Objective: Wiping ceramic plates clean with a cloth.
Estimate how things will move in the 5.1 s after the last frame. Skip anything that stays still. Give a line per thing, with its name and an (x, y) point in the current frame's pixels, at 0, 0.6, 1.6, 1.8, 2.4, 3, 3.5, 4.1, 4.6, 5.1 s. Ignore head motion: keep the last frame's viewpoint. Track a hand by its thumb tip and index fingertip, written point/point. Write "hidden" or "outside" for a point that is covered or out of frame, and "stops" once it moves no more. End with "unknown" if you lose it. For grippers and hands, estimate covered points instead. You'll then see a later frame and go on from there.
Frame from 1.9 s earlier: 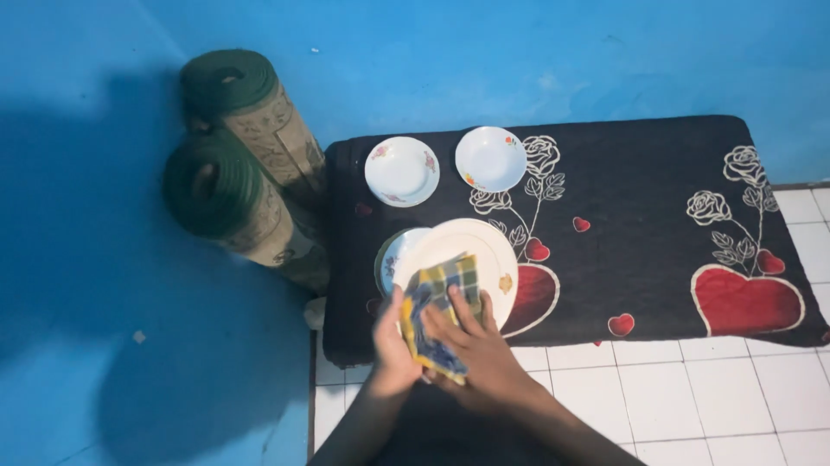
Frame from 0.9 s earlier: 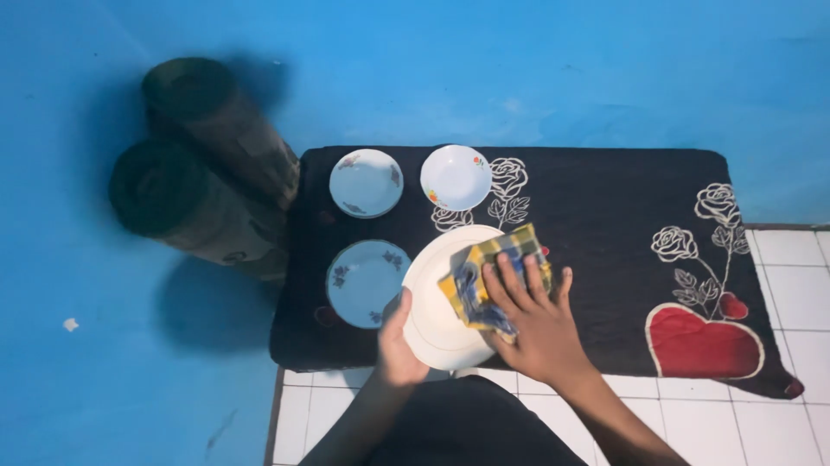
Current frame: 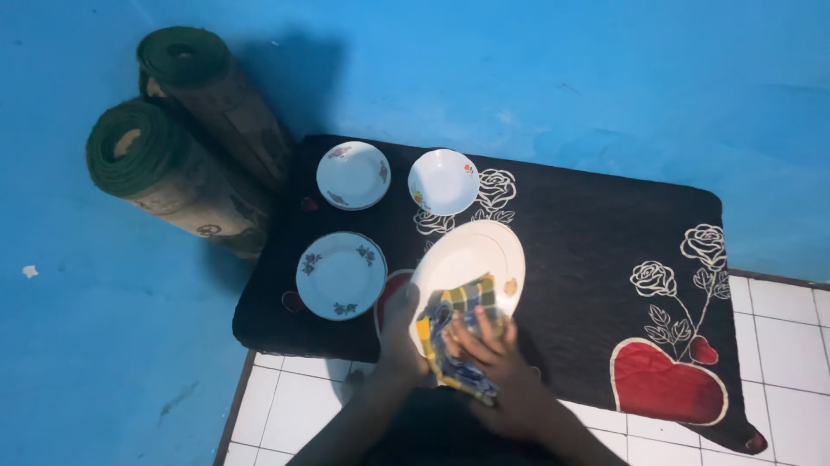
cream ceramic plate with gold motif: (467, 291) (460, 301) (439, 312) (439, 332) (423, 303) (388, 286) (418, 297) (410, 296) (387, 279) (405, 287)
yellow and blue plaid cloth: (459, 334) (504, 311) (418, 350) (440, 301) (407, 336) (382, 321) (403, 273) (440, 265) (389, 311) (398, 280)
left hand: (407, 288)/(440, 275) (406, 300)/(441, 279) (380, 316)/(417, 307) (372, 319)/(407, 302) (361, 304)/(394, 296) (327, 282)/(370, 271) (355, 294)/(388, 279) (357, 297)/(387, 287) (327, 278)/(368, 270) (348, 291)/(384, 283)
right hand: (464, 393)/(451, 336) (480, 355)/(492, 299) (406, 399)/(404, 344) (410, 347)/(423, 292) (402, 354)/(395, 322) (385, 380)/(371, 319) (382, 318)/(392, 265) (429, 322)/(420, 264) (404, 372)/(379, 316) (389, 334)/(383, 285)

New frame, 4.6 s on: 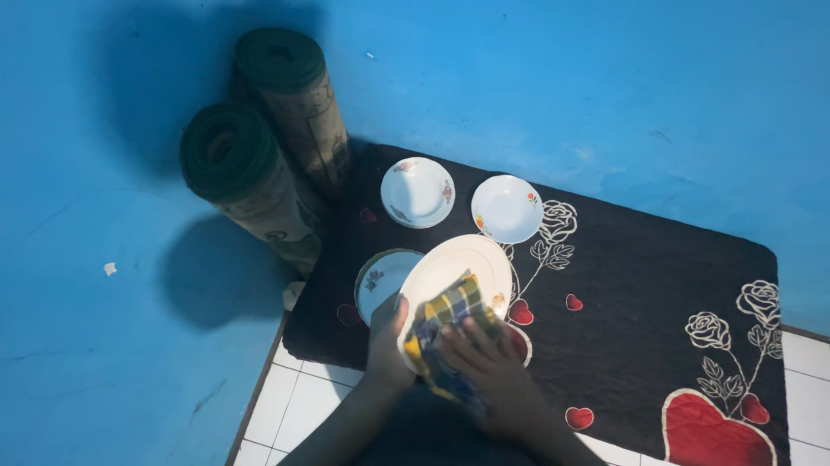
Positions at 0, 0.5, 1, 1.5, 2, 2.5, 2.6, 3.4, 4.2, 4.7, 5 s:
cream ceramic plate with gold motif: (454, 304) (474, 316) (469, 323) (465, 311) (474, 310) (474, 320) (470, 313) (468, 324) (471, 347) (487, 360) (485, 378)
yellow and blue plaid cloth: (451, 337) (463, 306) (511, 300) (461, 342) (466, 356) (519, 297) (510, 320) (500, 335) (514, 346) (466, 388) (517, 358)
left hand: (395, 298)/(432, 292) (417, 314)/(451, 308) (416, 310)/(448, 300) (408, 302)/(443, 297) (429, 317)/(450, 304) (421, 318)/(451, 307) (423, 313)/(447, 298) (418, 318)/(450, 306) (415, 339)/(449, 322) (433, 351)/(464, 331) (437, 364)/(463, 340)
right hand: (461, 400)/(444, 342) (448, 359)/(450, 310) (499, 369)/(493, 298) (476, 404)/(452, 353) (477, 420)/(455, 364) (498, 338)/(512, 284) (492, 369)/(497, 310) (480, 382)/(485, 332) (484, 382)/(495, 337) (436, 454)/(453, 380) (493, 406)/(508, 352)

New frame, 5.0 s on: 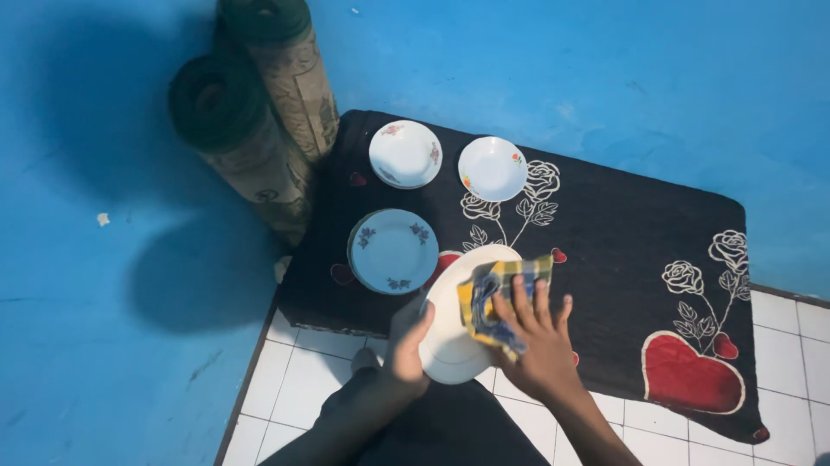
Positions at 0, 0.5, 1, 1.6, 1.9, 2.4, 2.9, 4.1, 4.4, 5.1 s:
cream ceramic plate with gold motif: (473, 313) (477, 298) (519, 319) (511, 288) (524, 288) (481, 262) (497, 283) (443, 253) (472, 271) (466, 257)
yellow and blue plaid cloth: (503, 300) (464, 322) (526, 280) (539, 266) (506, 279) (508, 287) (503, 249) (457, 289) (460, 260) (454, 290)
left hand: (427, 301)/(451, 281) (430, 285)/(460, 272) (466, 299)/(490, 287) (460, 273)/(486, 259) (465, 275)/(493, 264) (433, 251)/(461, 241) (446, 270)/(471, 254) (403, 261)/(419, 243) (417, 264)/(441, 255) (424, 261)/(442, 249)
right hand: (483, 347)/(495, 295) (450, 379)/(453, 321) (498, 326)/(512, 276) (534, 319)/(528, 265) (486, 331)/(490, 278) (514, 350)/(494, 294) (480, 294)/(493, 244) (443, 335)/(446, 283) (437, 296)/(448, 251) (442, 336)/(443, 284)

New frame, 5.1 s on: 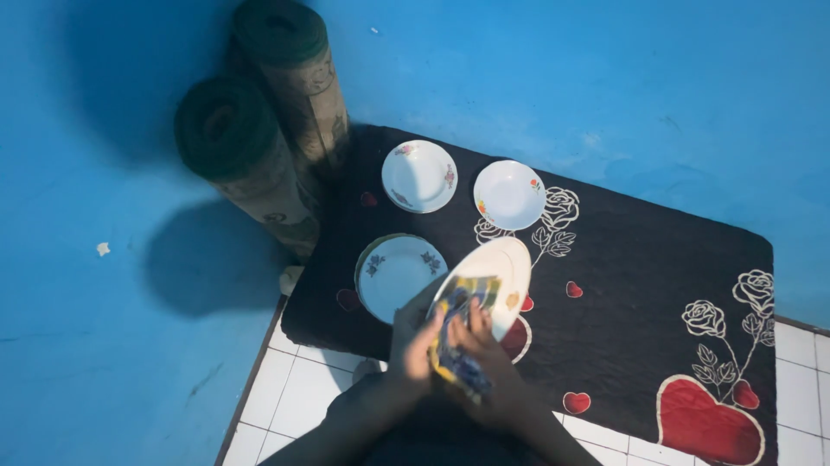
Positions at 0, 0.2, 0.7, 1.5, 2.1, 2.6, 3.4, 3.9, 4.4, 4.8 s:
cream ceramic plate with gold motif: (479, 303) (498, 327) (470, 306) (466, 309) (471, 303) (495, 321) (485, 312) (473, 306) (489, 325) (459, 304)
yellow and blue plaid cloth: (463, 330) (509, 295) (473, 329) (494, 314) (461, 331) (496, 300) (468, 341) (520, 298) (488, 313) (446, 351)
left hand: (435, 305)/(454, 290) (456, 326)/(474, 298) (422, 302)/(446, 285) (415, 299)/(445, 289) (417, 300)/(446, 295) (447, 312)/(470, 300) (438, 310)/(463, 294) (420, 301)/(450, 287) (443, 324)/(463, 301) (405, 317)/(437, 306)
right hand: (447, 378)/(452, 323) (459, 334)/(487, 296) (467, 387)/(468, 327) (485, 375)/(483, 311) (458, 388)/(454, 331) (468, 329)/(492, 291) (456, 369)/(456, 335) (491, 335)/(512, 282) (458, 342)/(478, 302) (441, 401)/(439, 352)

